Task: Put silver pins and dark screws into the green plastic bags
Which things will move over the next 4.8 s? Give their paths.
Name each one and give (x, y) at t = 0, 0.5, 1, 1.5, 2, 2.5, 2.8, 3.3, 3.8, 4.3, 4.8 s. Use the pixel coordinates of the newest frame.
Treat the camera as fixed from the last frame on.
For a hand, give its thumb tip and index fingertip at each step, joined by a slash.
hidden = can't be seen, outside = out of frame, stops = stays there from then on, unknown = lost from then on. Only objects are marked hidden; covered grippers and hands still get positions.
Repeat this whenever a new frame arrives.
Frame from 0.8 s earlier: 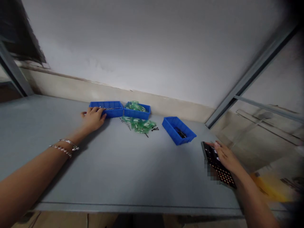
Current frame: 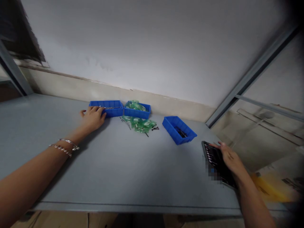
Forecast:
right hand: (220, 144)/(212, 149) (224, 145)/(213, 151) (224, 148)/(214, 153) (222, 148)/(214, 154) (233, 153)/(223, 149) (227, 154)/(223, 147) (227, 154)/(221, 149) (225, 149)/(218, 144) (219, 145)/(213, 140) (213, 142)/(208, 137) (218, 144)/(213, 139)

